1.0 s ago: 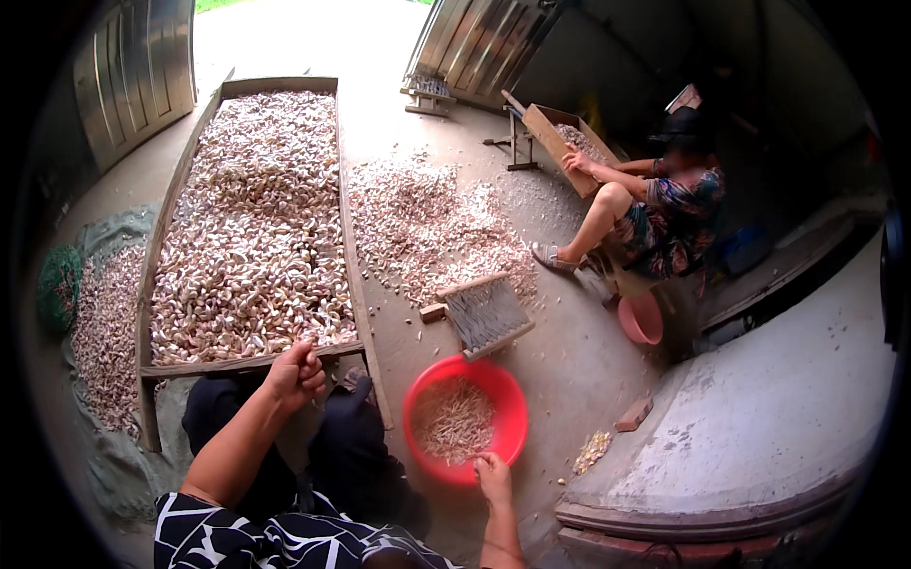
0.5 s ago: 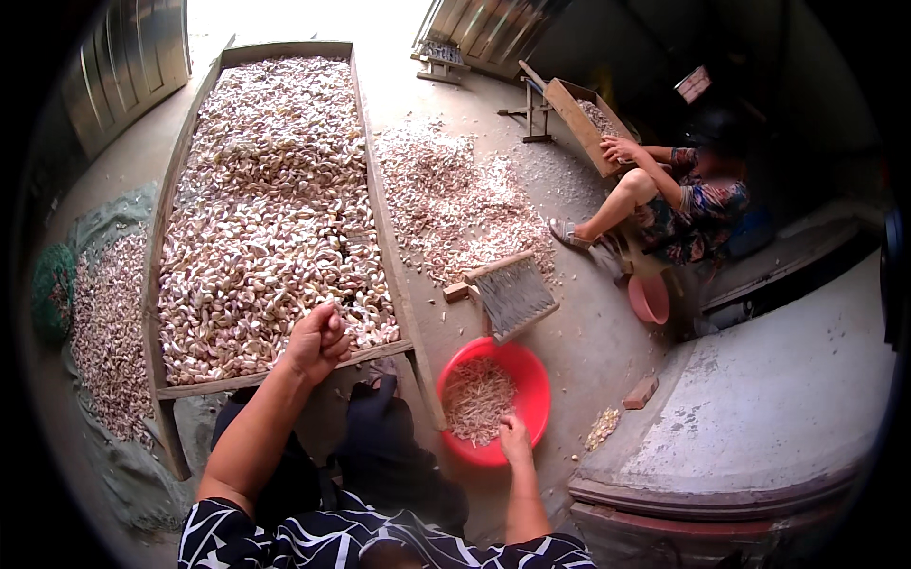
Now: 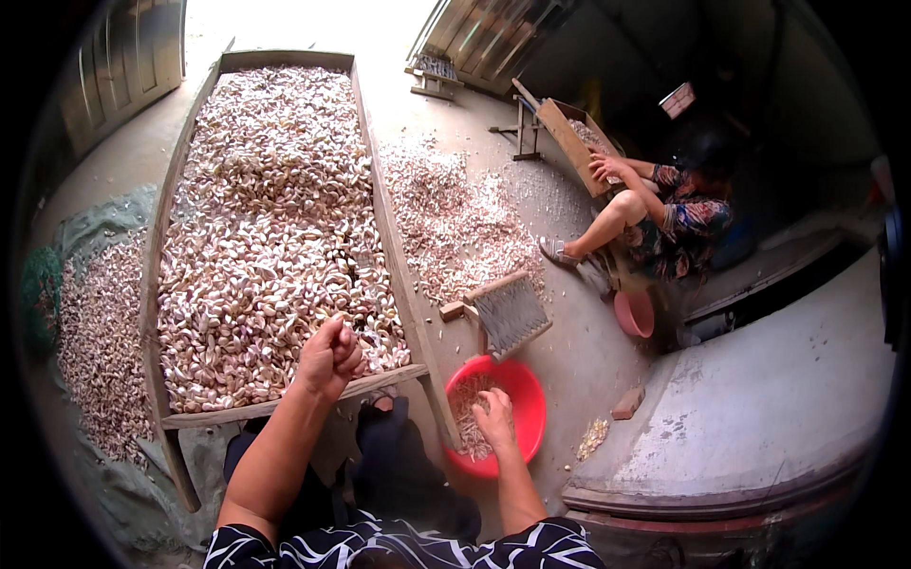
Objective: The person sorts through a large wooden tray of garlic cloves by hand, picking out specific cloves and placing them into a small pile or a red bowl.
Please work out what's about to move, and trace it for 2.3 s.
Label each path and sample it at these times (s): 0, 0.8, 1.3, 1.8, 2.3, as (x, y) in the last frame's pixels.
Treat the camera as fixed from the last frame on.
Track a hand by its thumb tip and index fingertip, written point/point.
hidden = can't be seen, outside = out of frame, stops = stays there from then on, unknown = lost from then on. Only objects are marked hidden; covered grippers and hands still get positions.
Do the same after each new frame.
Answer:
left hand: (338, 316)/(342, 341) (344, 334)/(345, 364) (306, 326)/(305, 359) (299, 324)/(298, 353) (295, 320)/(295, 345)
right hand: (475, 408)/(483, 393) (353, 281)/(355, 265) (222, 305)/(217, 279) (307, 304)/(307, 298) (260, 258)/(265, 250)

